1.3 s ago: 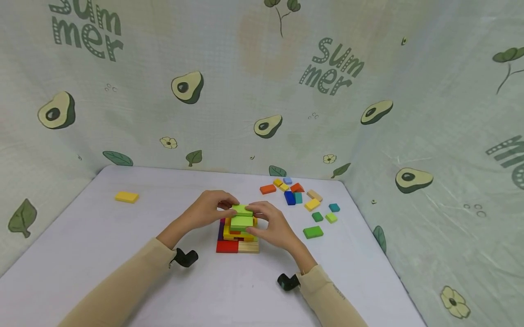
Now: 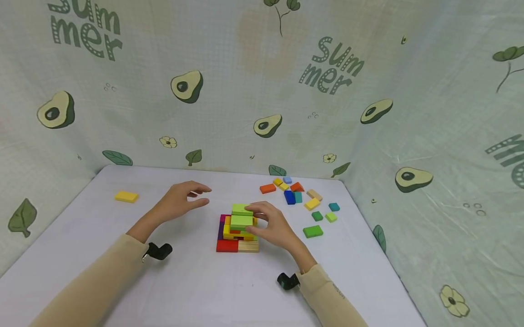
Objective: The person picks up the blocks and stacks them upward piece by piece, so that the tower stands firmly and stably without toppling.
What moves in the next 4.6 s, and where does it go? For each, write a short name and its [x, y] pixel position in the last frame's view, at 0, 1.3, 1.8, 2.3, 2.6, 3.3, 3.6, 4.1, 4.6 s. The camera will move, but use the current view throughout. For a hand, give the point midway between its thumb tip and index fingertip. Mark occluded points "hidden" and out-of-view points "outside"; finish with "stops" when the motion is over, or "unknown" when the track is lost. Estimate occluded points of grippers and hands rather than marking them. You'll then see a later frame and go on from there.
yellow rectangular block: [126, 196] [125, 197] [133, 198] [172, 193] [190, 197] [228, 214] [237, 216] [242, 218] [242, 218]
left hand: [207, 198] [121, 200] [129, 201] [168, 197] [186, 202] [227, 219] [235, 222] [239, 221] [238, 214]

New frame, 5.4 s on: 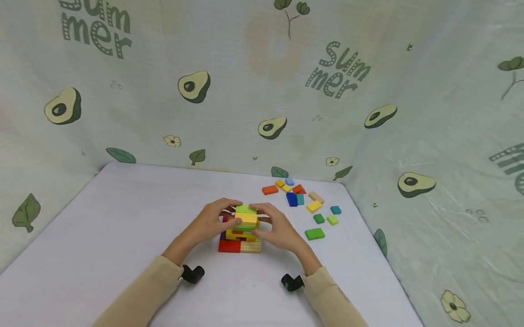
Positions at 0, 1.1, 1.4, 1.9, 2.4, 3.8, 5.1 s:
yellow rectangular block: [314, 206] [313, 207] [309, 208] [301, 211] [267, 206] [247, 207] [246, 206]
right hand: [252, 220] [312, 210] [307, 211] [303, 214] [268, 210] [254, 208] [289, 203]

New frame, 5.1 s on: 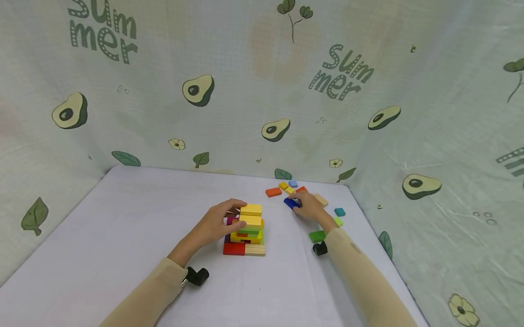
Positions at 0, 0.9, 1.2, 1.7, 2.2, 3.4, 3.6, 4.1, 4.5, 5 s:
dark blue rectangular block: [292, 203] [265, 213] [256, 218] [252, 218] stops
small green square block: [323, 222] [323, 222] [323, 222] [323, 222] [323, 222] [323, 221] [323, 220] [283, 203] [254, 205] [251, 206]
right hand: [293, 205] [268, 218] [261, 224] [257, 225] [255, 225] [323, 225] [322, 225] [283, 208] [254, 209] [255, 209]

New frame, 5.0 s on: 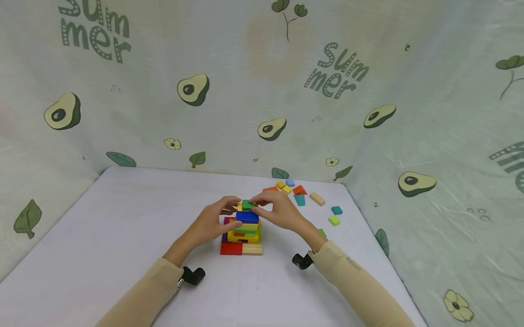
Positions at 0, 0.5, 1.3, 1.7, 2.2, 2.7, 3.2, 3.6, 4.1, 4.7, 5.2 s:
small yellow square block: [287, 189] [287, 189] [287, 189] [287, 190] [284, 196] [279, 202] [279, 205] [276, 203] [255, 205] stops
right hand: [251, 208] [248, 208] [273, 196] [283, 192] [284, 199] [282, 207] [280, 208] [277, 206] [256, 210] [258, 206] [279, 192]

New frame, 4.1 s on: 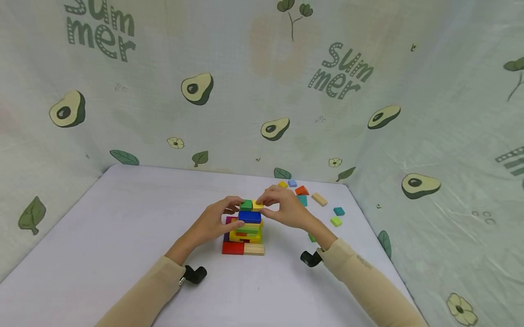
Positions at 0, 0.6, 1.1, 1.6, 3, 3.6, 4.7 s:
small yellow square block: [282, 184] [282, 184] [282, 184] [281, 186] [281, 209] [279, 207] [250, 213]
right hand: [259, 210] [260, 206] [281, 192] [279, 190] [281, 212] [281, 209] [254, 220]

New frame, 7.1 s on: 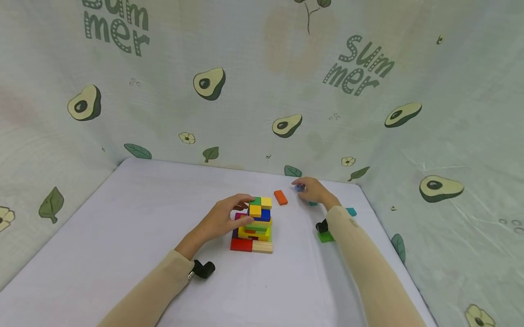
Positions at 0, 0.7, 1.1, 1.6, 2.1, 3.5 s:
small light blue square block: [299, 188] [298, 194] [295, 194] [280, 204] [268, 212] [267, 212]
right hand: [298, 190] [299, 197] [296, 196] [281, 209] [270, 217] [266, 214]

